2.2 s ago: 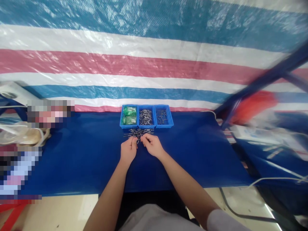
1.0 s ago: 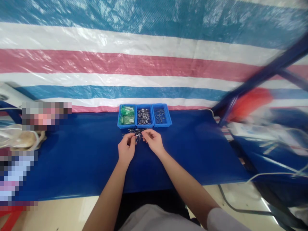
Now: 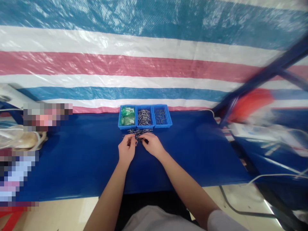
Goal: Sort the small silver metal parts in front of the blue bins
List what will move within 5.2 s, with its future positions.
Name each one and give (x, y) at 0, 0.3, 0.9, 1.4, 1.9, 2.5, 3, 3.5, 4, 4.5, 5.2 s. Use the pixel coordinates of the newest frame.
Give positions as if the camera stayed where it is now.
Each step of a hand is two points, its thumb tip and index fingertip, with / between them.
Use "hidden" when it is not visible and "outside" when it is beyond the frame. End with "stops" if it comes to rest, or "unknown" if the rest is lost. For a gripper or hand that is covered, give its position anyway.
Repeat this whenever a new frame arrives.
right hand: (143, 140)/(137, 138) (142, 139)/(139, 135) (140, 139)/(139, 134) (140, 137)/(142, 132) (138, 139)/(139, 136) (139, 138)/(139, 136) (138, 139)/(137, 138) stops

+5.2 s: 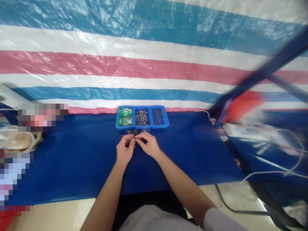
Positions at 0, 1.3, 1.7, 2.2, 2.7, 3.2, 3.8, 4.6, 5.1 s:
small silver metal pin: (135, 138) (136, 138) (136, 138) (135, 138) (136, 139) (142, 132) hidden hidden hidden
right hand: (137, 139)/(135, 139) (137, 139)/(136, 138) (137, 138)/(138, 137) (137, 139)/(137, 138) (137, 139)/(137, 138) (144, 132)/(144, 131) (146, 133)/(143, 132) (146, 136)/(143, 136) (140, 137)/(139, 136)

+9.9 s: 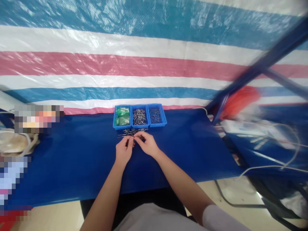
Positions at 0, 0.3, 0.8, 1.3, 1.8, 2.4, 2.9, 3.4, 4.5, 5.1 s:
small silver metal pin: (133, 137) (135, 137) (134, 137) (134, 137) (135, 137) (133, 137) (134, 137) (134, 137) (134, 136) (146, 126)
right hand: (135, 137)/(134, 136) (136, 136)/(135, 138) (135, 137)/(134, 136) (136, 137)/(135, 136) (136, 137)/(135, 137) (135, 138)/(133, 138) (134, 137)/(134, 134) (135, 137)/(135, 136) (135, 137)/(135, 136) (148, 126)/(149, 124)

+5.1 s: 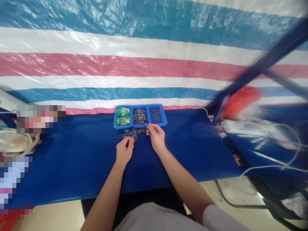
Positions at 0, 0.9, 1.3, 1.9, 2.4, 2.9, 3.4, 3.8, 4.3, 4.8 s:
right hand: (149, 126)/(149, 124) (144, 134)/(139, 133) (142, 135)/(138, 134) (141, 135)/(137, 133) (141, 134)/(138, 133) (141, 134)/(137, 133) (140, 135)/(137, 134) (141, 135)/(137, 134) (144, 137)/(137, 136) (140, 137)/(135, 135)

